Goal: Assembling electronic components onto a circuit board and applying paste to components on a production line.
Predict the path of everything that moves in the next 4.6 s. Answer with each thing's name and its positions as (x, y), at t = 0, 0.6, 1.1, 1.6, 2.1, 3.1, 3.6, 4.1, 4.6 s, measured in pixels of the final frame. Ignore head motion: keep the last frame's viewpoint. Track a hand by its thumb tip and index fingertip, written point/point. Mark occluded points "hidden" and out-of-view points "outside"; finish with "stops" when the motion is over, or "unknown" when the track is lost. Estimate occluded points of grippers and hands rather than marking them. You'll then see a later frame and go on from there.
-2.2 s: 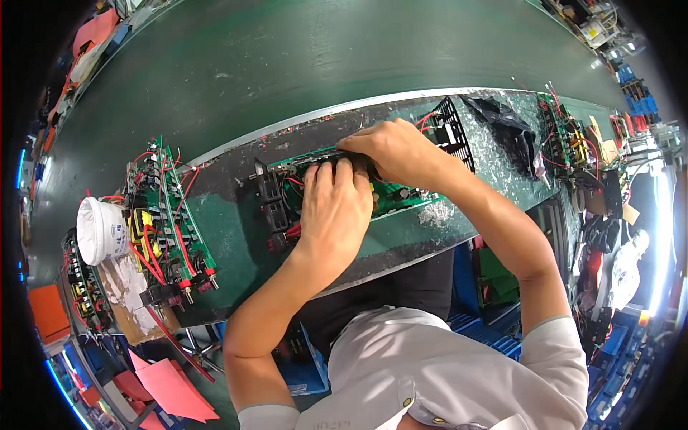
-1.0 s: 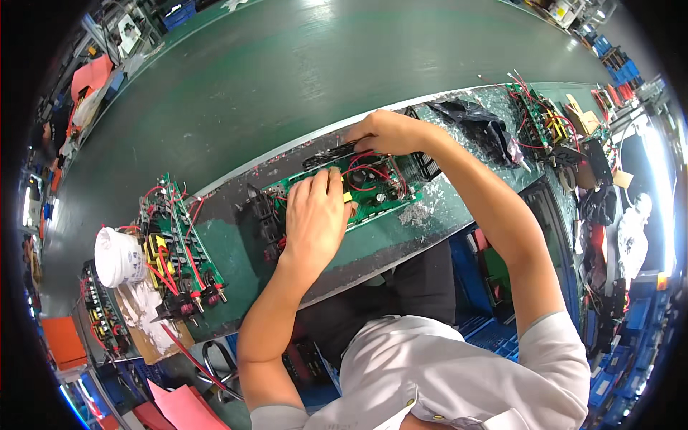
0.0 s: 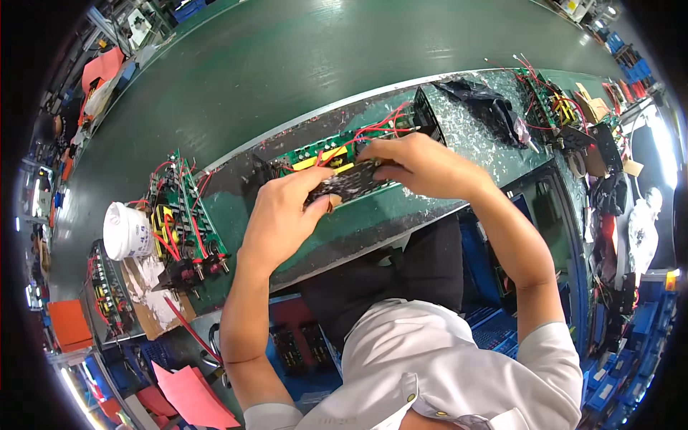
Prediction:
left hand: (331, 203)/(325, 168) (322, 204)/(313, 194) (324, 202)/(316, 185) (320, 199)/(311, 184) stops
right hand: (383, 175)/(368, 155) (378, 188)/(379, 177) (377, 184)/(382, 172) (380, 180)/(387, 170) (378, 185)/(384, 173) (379, 183)/(384, 171) (380, 179)/(385, 167) (377, 183)/(383, 171) (378, 184)/(382, 172)

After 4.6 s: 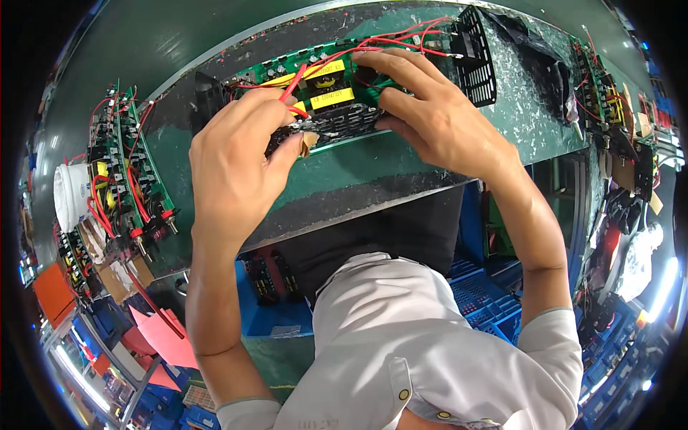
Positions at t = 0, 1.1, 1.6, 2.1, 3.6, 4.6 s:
black paste-smeared plate: (338, 125) (335, 124) (334, 119) (535, 51) (525, 83) (525, 83)
left hand: (297, 141)/(282, 120) (293, 138)/(280, 117) (291, 134)/(275, 114) (173, 86)/(169, 65) (206, 65)/(209, 53) (200, 69)/(209, 58)
right hand: (386, 124)/(397, 109) (381, 121)/(388, 104) (380, 117)/(382, 100) (527, 96)/(524, 75) (398, 133)/(387, 86) (471, 109)/(479, 69)

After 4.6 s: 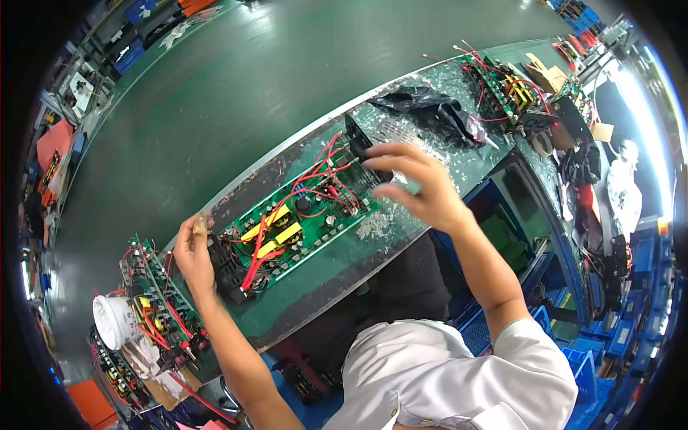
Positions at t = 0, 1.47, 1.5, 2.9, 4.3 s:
green circuit board with black end panels: (296, 218) (225, 319) stops
long red-handled paste brush: (193, 395) (193, 395) (193, 395) (132, 350) (119, 321)
left hand: (199, 223)/(202, 213) (215, 415)/(210, 407) (220, 412)/(216, 404) (353, 312)/(354, 307) (352, 311)/(353, 306)
right hand: (377, 198)/(369, 168) (246, 351)/(218, 347) (244, 372)/(217, 370) (145, 371)/(142, 365) (128, 344)/(133, 331)

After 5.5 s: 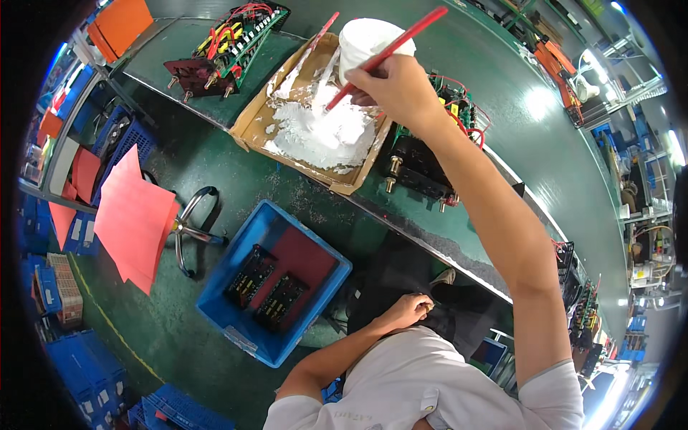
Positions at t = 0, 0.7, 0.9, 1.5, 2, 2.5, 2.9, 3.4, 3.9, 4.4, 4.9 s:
long red-handled paste brush: (371, 64) (340, 161) (309, 195) (381, 65) (387, 74) (393, 78) (399, 58) (369, 156) (368, 180) (483, 107) (428, 123)
left hand: (428, 307)/(430, 306) (427, 308)/(429, 306) (426, 308)/(430, 307) (427, 308)/(430, 306) (428, 308)/(431, 306) (427, 308)/(430, 306) (429, 308)/(431, 306) (428, 308)/(431, 307) (427, 311)/(430, 311) (217, 293)/(223, 298) (258, 278)/(263, 281)
right hand: (347, 78)/(356, 85) (336, 151)/(336, 139) (324, 182)/(324, 172) (363, 77)/(366, 82) (368, 90)/(368, 86) (379, 92)/(373, 84) (382, 64)/(386, 63) (347, 153)/(347, 138) (356, 181)/(350, 164) (468, 108)/(465, 91) (415, 119)/(409, 116)

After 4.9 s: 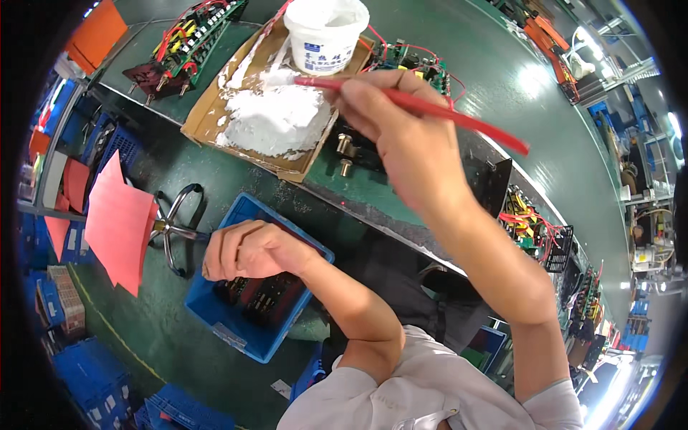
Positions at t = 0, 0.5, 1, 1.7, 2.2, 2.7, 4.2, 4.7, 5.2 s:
green circuit board with black end panels: (525, 224) (525, 224) (525, 224) (523, 222) (516, 219) (512, 226) (506, 232) stops
long red-handled paste brush: (389, 96) (321, 162) (623, 216) (596, 231) (588, 230) (583, 217) (584, 202) stops
left hand: (209, 277)/(215, 279) (409, 334)/(418, 340) (460, 334)/(470, 330) (528, 257)/(544, 235) (525, 254)/(545, 233) (528, 265)/(549, 240) (522, 269)/(533, 247) stops
right hand: (355, 87)/(353, 86) (301, 148)/(302, 132) (618, 226)/(623, 213) (593, 227)/(593, 219) (578, 222)/(583, 212) (583, 220)/(582, 210) (574, 207)/(575, 204) stops

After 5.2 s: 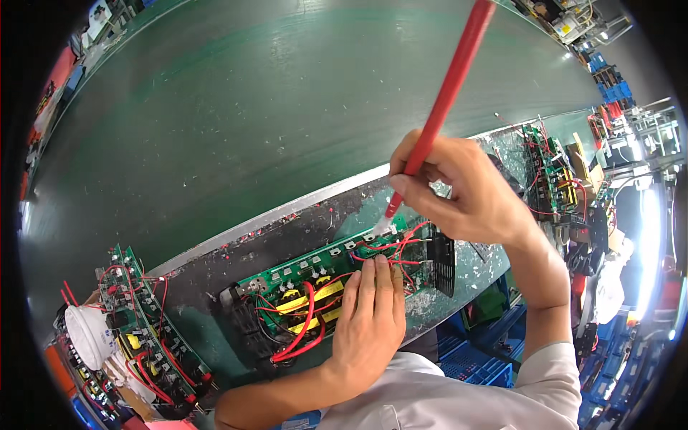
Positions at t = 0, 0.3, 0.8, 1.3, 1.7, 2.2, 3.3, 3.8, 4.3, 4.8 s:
long red-handled paste brush: (424, 146) (423, 157) (384, 160) (367, 168) (380, 166) (366, 176) (322, 174) (316, 188) (301, 190) (312, 185)
right hand: (398, 188)/(398, 176) (394, 201)/(395, 189) (364, 204)/(364, 189) (346, 213)/(343, 201) (352, 208)/(350, 194) (335, 220)/(336, 209) (288, 214)/(298, 197) (288, 239)/(285, 221) (272, 249)/(267, 236) (279, 234)/(280, 224)

